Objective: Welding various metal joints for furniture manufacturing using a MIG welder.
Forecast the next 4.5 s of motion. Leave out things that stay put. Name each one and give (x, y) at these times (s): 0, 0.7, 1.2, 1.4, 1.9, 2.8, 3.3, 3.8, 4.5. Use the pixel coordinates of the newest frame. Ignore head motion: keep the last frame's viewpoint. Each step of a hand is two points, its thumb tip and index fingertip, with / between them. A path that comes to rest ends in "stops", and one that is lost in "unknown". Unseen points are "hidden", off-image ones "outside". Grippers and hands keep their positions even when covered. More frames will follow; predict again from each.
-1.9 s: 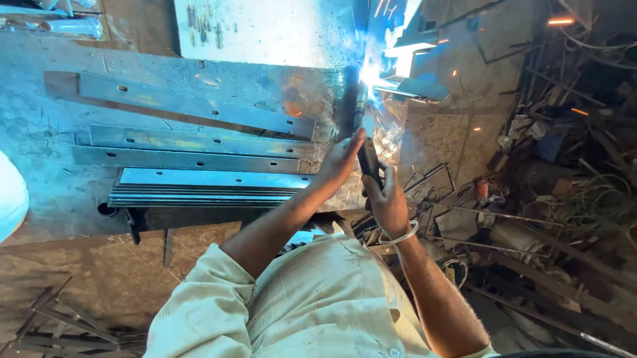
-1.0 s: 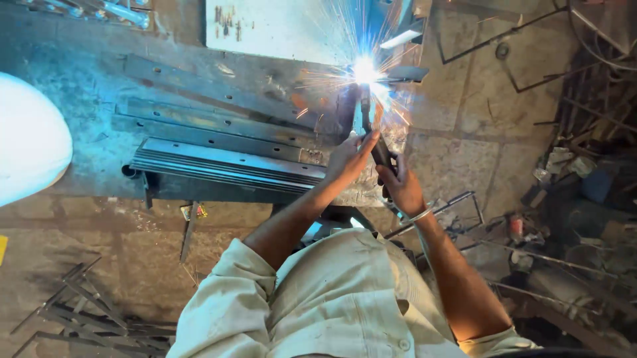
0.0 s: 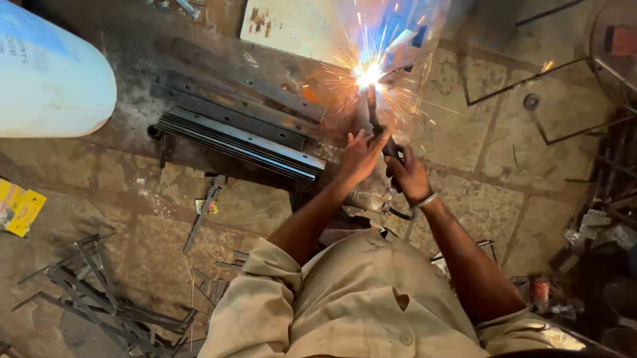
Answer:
MIG welding torch: (379, 129) (386, 132) (388, 133) (389, 133) (389, 134) (389, 134) (390, 134) (388, 130) (562, 59)
left hand: (378, 146)/(387, 133) (383, 150)/(399, 137) (394, 144)/(386, 138) (394, 147)/(390, 136) (391, 148)/(399, 138) (395, 145)/(386, 141) (395, 146)/(380, 141) (394, 145)/(381, 141) (396, 137)/(372, 128)
right hand: (387, 159)/(391, 153) (394, 159)/(396, 153) (396, 159)/(398, 152) (396, 160)/(398, 152) (397, 159)/(398, 153) (397, 158)/(397, 152) (396, 159)/(397, 152) (397, 154)/(397, 145) (570, 92)/(545, 98)

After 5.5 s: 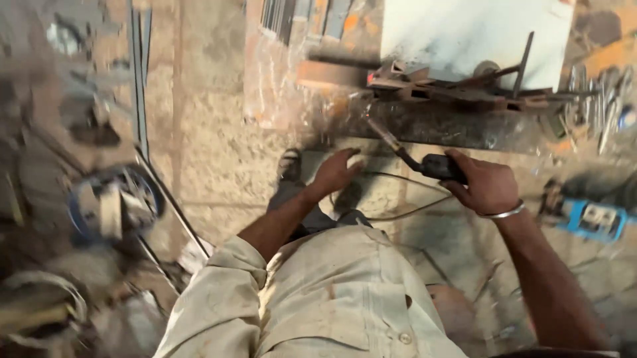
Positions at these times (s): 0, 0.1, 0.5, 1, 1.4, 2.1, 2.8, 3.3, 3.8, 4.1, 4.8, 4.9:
MIG welding torch: (423, 166) (424, 157) (415, 156) (417, 146) stops
left hand: (363, 163)/(358, 150) (368, 164)/(359, 150) (403, 159)/(376, 145) (409, 151)/(380, 138) (406, 149)/(379, 141) stops
right hand: (443, 186)/(449, 149) (438, 179)/(441, 156) (423, 172)/(422, 161) (420, 156)/(418, 154) (415, 155)/(415, 149) stops

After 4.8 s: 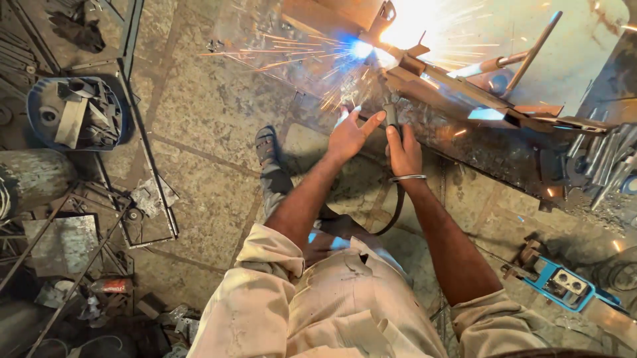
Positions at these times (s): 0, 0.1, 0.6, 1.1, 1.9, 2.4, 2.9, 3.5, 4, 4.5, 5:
MIG welding torch: (390, 109) (390, 109) (390, 109) (388, 109) (564, 311) (504, 267) outside (619, 63) (608, 71) stops
T-handle clamp screw: (532, 54) (532, 54) (532, 54) (532, 54) (532, 54) (532, 54) (532, 54) (532, 54) (586, 32) (540, 21) (506, 42)
left hand: (382, 117)/(356, 106) (383, 117)/(355, 105) (382, 116)/(354, 105) (377, 117)/(352, 103) (259, 144)/(244, 137) (275, 126)/(266, 119) (334, 146)/(320, 136) (291, 143)/(277, 140) outside outside outside
right hand: (390, 127)/(392, 135) (390, 127)/(391, 129) (390, 126)/(391, 130) (391, 125)/(390, 125) (562, 328)/(570, 331) (501, 278)/(500, 281) outside (588, 81)/(620, 71) (527, 55)/(557, 25) (511, 35)/outside (589, 89)/(593, 84)

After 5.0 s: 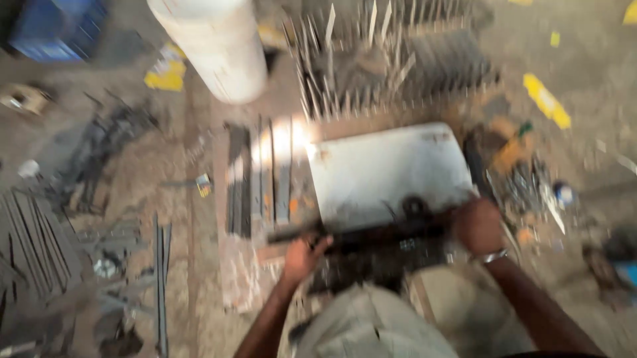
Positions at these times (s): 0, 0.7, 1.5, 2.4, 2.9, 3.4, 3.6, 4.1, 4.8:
steel bracket with two rods: (368, 232) (368, 232) (368, 232) (368, 232) (368, 232) (378, 233) (378, 220) (380, 143) (377, 145)
T-handle clamp screw: (395, 217) (384, 232) (396, 209) stops
left hand: (329, 241)/(318, 239) (330, 245)/(325, 244) (323, 248)/(304, 240) (294, 280)/(302, 290) (271, 255)/(271, 258) (363, 243)/(359, 239) (376, 230)/(371, 223) (374, 155)/(370, 152) (337, 197)/(321, 205)
right hand: (459, 215)/(460, 210) (376, 248)/(382, 243) (477, 230)/(492, 228) (476, 229)/(482, 234) (505, 192)/(504, 194) (398, 239)/(387, 226) (391, 220)/(387, 218) (398, 144)/(399, 140) (440, 189)/(442, 168)

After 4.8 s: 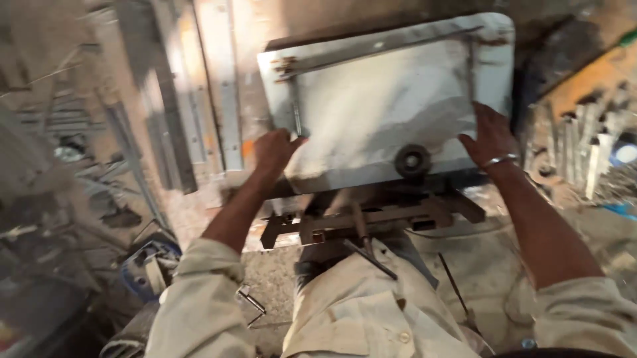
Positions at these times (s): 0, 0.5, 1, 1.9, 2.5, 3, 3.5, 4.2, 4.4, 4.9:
steel bracket with two rods: (380, 49) (381, 50) (369, 66) (365, 143) outside outside outside hidden hidden hidden
flat steel strip with slots: (221, 85) (221, 85) (221, 85) (221, 85) (221, 85) (221, 85) (221, 85) (221, 85) (189, 71) (201, 48)
left hand: (308, 140)/(286, 146) (310, 141)/(288, 148) (288, 143)/(278, 150) (286, 132)/(246, 137) unknown
right hand: (458, 137)/(473, 103) (463, 131)/(474, 101) (465, 97)/(476, 100) (471, 15)/(467, 18) (610, 84)/(607, 52) (509, 133)/(492, 112) (472, 152)/(461, 137) (341, 265)/(339, 247) (376, 274)/(385, 256) (409, 289)/(421, 273)

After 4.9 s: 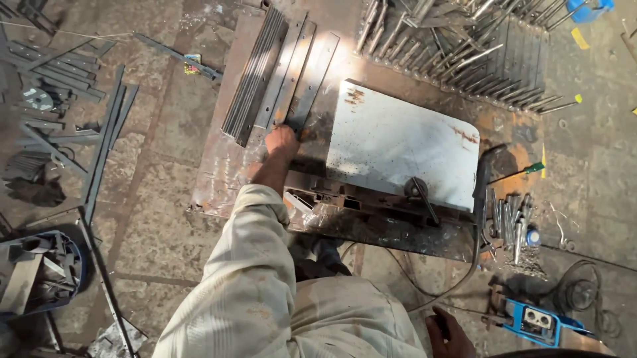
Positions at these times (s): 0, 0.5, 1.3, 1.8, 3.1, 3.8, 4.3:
flat steel strip with slots: (312, 85) (290, 98) (330, 120) (438, 181) (367, 184) (366, 189) (367, 191)
left hand: (295, 139)/(287, 134) (265, 132)/(272, 137) (300, 190)/(306, 185) (393, 192)/(376, 184) (319, 166)/(310, 165) (318, 168)/(318, 171) (317, 174)/(318, 169)
right hand: (429, 321)/(437, 309) (412, 286)/(418, 272) (419, 258)/(416, 246) (541, 209)/(565, 192) (424, 192)/(424, 192) (429, 202)/(429, 201) (428, 199)/(427, 196)

